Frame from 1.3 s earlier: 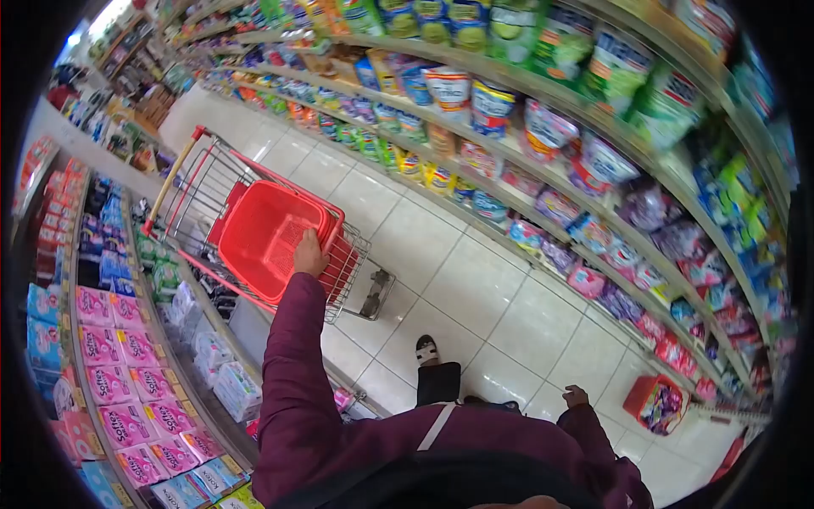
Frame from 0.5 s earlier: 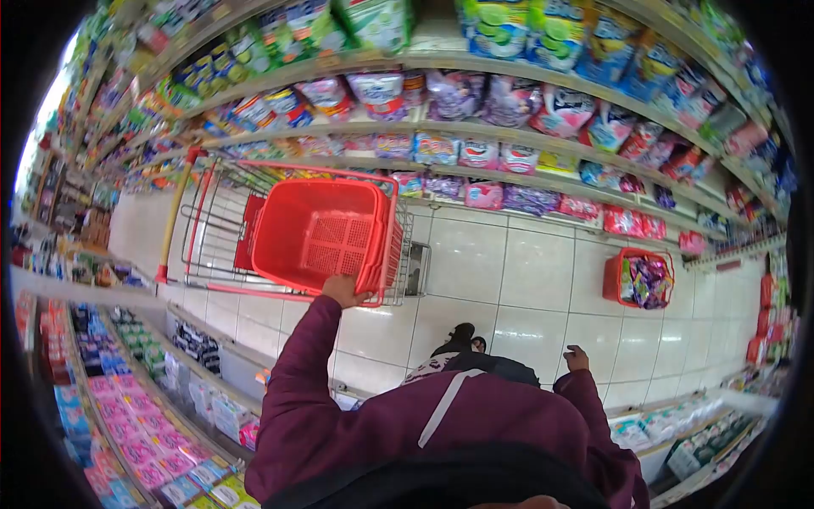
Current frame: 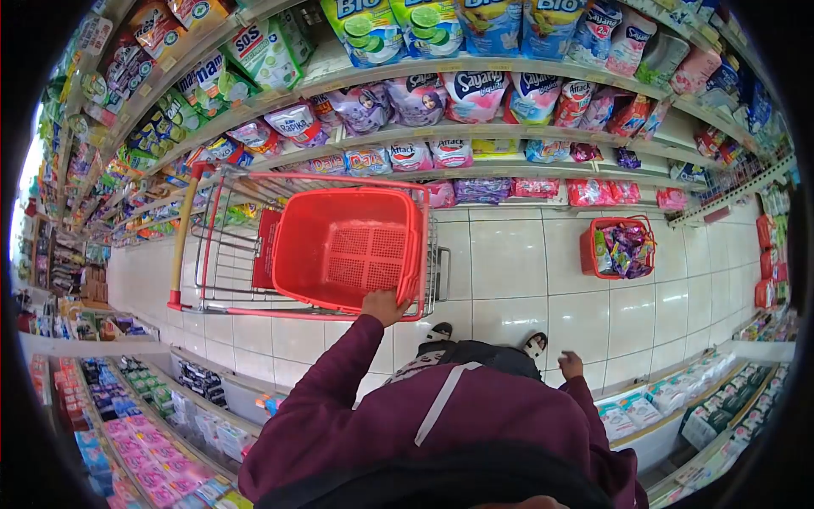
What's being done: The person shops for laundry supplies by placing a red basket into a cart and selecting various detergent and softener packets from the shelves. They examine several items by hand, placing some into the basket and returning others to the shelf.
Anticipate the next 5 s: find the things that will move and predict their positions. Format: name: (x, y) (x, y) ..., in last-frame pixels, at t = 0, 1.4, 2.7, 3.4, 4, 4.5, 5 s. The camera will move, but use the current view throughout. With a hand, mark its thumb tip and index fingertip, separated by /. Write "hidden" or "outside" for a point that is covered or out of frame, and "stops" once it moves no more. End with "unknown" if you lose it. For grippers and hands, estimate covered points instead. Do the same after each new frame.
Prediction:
red-trimmed wire shopping cart: (312, 248) (446, 232) (472, 250) (467, 232) (466, 234) (454, 229) (460, 240)
stack of empty red baskets: (350, 251) (512, 233) (193, 490) (319, 379) (319, 376) (311, 372) (311, 372)
left hand: (407, 303)/(390, 297) (448, 238)/(451, 243) outside (313, 403)/(325, 400) (330, 389)/(342, 380) (364, 376)/(354, 377) (492, 347)/(504, 338)
right hand: (559, 360)/(562, 353) (592, 219)/(600, 187) (507, 314)/(478, 266) (480, 321)/(471, 307) (479, 299)/(471, 289) (469, 303)/(462, 289) (634, 297)/(644, 276)

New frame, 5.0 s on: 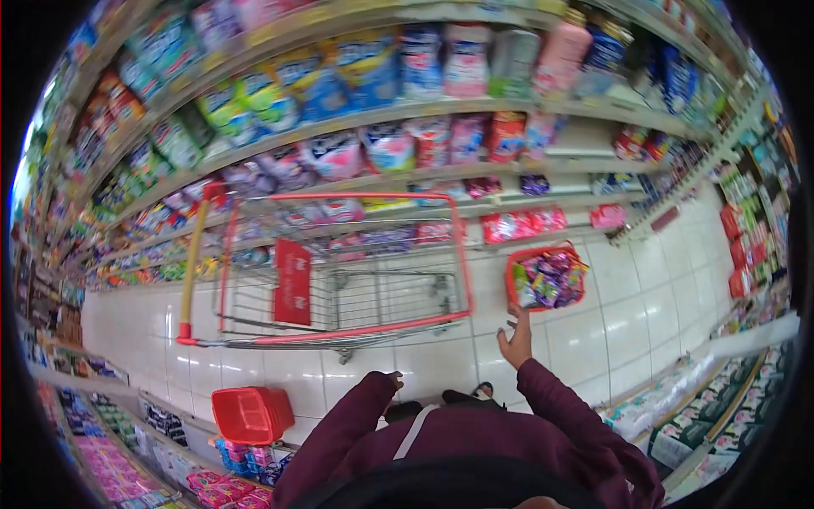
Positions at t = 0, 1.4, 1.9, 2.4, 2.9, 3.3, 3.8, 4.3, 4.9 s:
red basket filled with packets: (547, 277) (547, 277) (543, 282) (556, 270) (599, 232) (562, 177) (343, 226) (370, 277) (370, 280)
left hand: (395, 389)/(406, 380) (527, 280)/(516, 278) (509, 302)/(501, 305) (556, 266)/(550, 270) (620, 208)/(616, 221) (525, 63)/(555, 79) (250, 151)/(256, 168) (304, 277)/(309, 285) (413, 295)/(401, 283)
right hand: (502, 331)/(512, 306) (594, 272)/(594, 268) (577, 266)/(576, 267) (582, 259)/(583, 262) (639, 184)/(639, 192) (634, 46)/(629, 62) (385, 139)/(389, 157) (396, 259)/(395, 262) (455, 269)/(451, 268)

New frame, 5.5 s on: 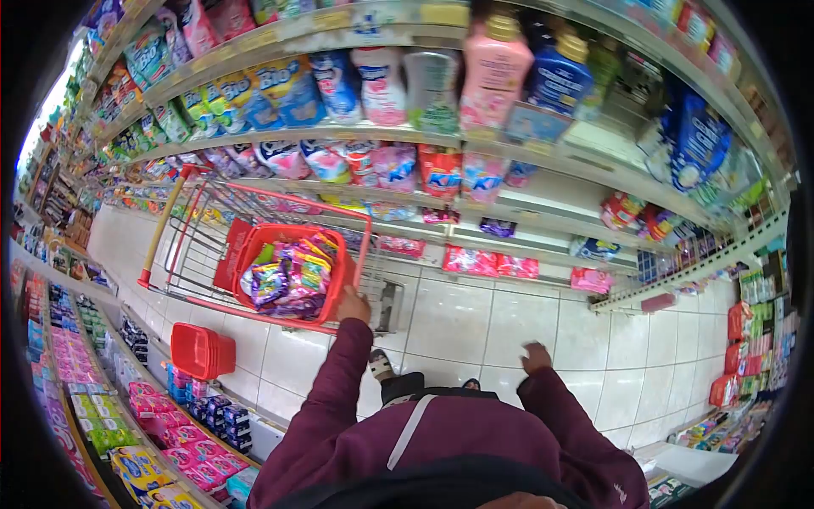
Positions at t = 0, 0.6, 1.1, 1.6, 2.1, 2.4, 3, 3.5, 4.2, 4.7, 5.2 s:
pink softener packet with yellow strip: hidden hidden hidden hidden (436, 219) (437, 234) (450, 297) (421, 341) (429, 346) (430, 362) (415, 369)
left hand: (365, 295)/(351, 291) (357, 310)/(350, 311) (359, 313)/(355, 310) (357, 294)/(353, 294) (349, 292)/(343, 288) (348, 286)/(342, 290) (393, 310)/(377, 294) (408, 335)/(394, 330) (422, 365)/(412, 343) (419, 366)/(413, 353) (396, 363)/(397, 355)
right hand: (520, 357)/(524, 345) (563, 408)/(569, 409) (495, 308)/(495, 304) (445, 225)/(447, 220) (438, 225)/(439, 228) (450, 236)/(450, 237) (462, 276)/(459, 274) (443, 330)/(437, 328) (445, 356)/(442, 330) (441, 365)/(438, 350) (426, 371)/(423, 348)

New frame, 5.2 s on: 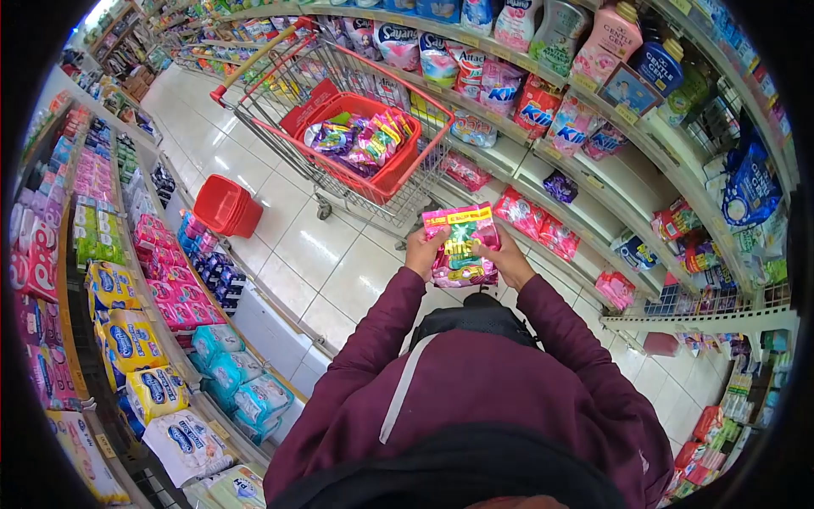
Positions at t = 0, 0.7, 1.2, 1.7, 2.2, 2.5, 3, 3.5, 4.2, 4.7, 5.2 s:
pink softener packet with yellow strip: (462, 244) (510, 191) (512, 157) hidden hidden hidden hidden hidden hidden hidden hidden
pink softener packet with yellow strip: hidden hidden hidden (380, 142) (380, 142) (380, 142) (387, 141) (384, 135) (404, 93) (448, 156) (482, 202)
left hand: (449, 228)/(451, 224) (501, 182)/(503, 182) (435, 132)/(423, 116) (419, 148)/(406, 144) (419, 150)/(405, 147) (416, 147)/(404, 144) (386, 115)/(390, 111) (374, 129)/(374, 130) (383, 77)/(379, 48) (439, 150)/(447, 149) (470, 153)/(470, 138)
right hand: (474, 247)/(477, 229) (522, 198)/(520, 190) (526, 161)/(522, 162) (500, 158)/(504, 155) (501, 155)/(503, 147) (507, 157)/(509, 147) (477, 158)/(477, 146) (455, 171)/(453, 160) (425, 73)/(416, 77) (461, 112)/(467, 114) (500, 187)/(494, 191)

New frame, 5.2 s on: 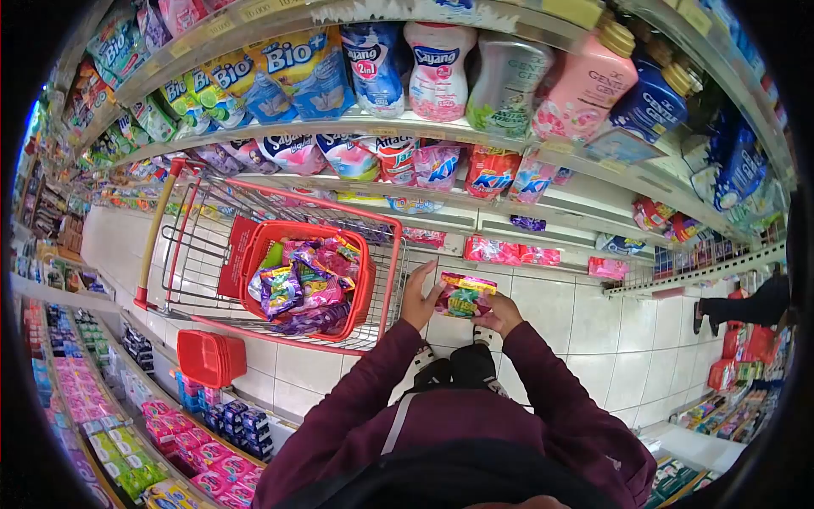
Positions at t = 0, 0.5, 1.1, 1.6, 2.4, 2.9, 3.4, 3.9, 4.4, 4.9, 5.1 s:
pink softener packet with yellow strip: (466, 296) (472, 217) hidden hidden hidden hidden hidden hidden hidden hidden hidden
pink softener packet with yellow strip: hidden (335, 262) (335, 262) (335, 262) (302, 271) (330, 303) (424, 314) (477, 255) hidden hidden hidden
left hand: (443, 285)/(435, 265) (369, 308)/(345, 293) (371, 301)/(337, 294) (367, 307)/(335, 298) (289, 304)/(266, 290) (304, 305)/(298, 300) (389, 310)/(383, 309) (416, 299)/(403, 284) (369, 309)/(354, 301) (368, 311)/(352, 306) (368, 311)/(352, 307)
right hand: (483, 289)/(478, 292) (483, 208)/(480, 210) (481, 211)/(479, 202) (478, 211)/(484, 206) (311, 272)/(305, 270) (348, 313)/(347, 303) (451, 311)/(451, 307) (494, 250)/(491, 251) (480, 204)/(478, 193) (477, 198)/(481, 187) (474, 205)/(482, 194)

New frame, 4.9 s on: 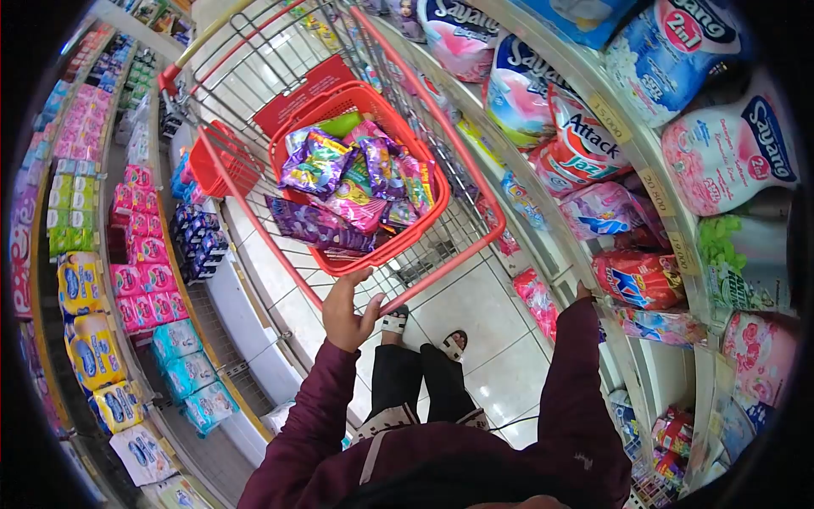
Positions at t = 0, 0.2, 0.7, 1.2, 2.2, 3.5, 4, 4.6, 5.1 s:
pink softener packet with yellow strip: hidden hidden hidden hidden (553, 269) (553, 269) (553, 269) (554, 268) (553, 248)
pink softener packet with yellow strip: hidden hidden hidden hidden (369, 183) (504, 421) (528, 377) hidden hidden
left hand: (380, 294)/(367, 273) (378, 294)/(365, 274) (377, 296)/(371, 279) (384, 292)/(376, 276) (370, 178)/(369, 173) (497, 395)/(503, 394) (522, 325)/(525, 313) (545, 268)/(543, 273) (575, 255)/(577, 257)
right hand: (583, 261)/(595, 254) (575, 265)/(590, 261) (565, 257)/(575, 255) (562, 258)/(572, 255) (485, 344)/(508, 323) (509, 445)/(514, 450) (540, 395)/(542, 386) (591, 291)/(594, 286) (580, 284)/(583, 279)

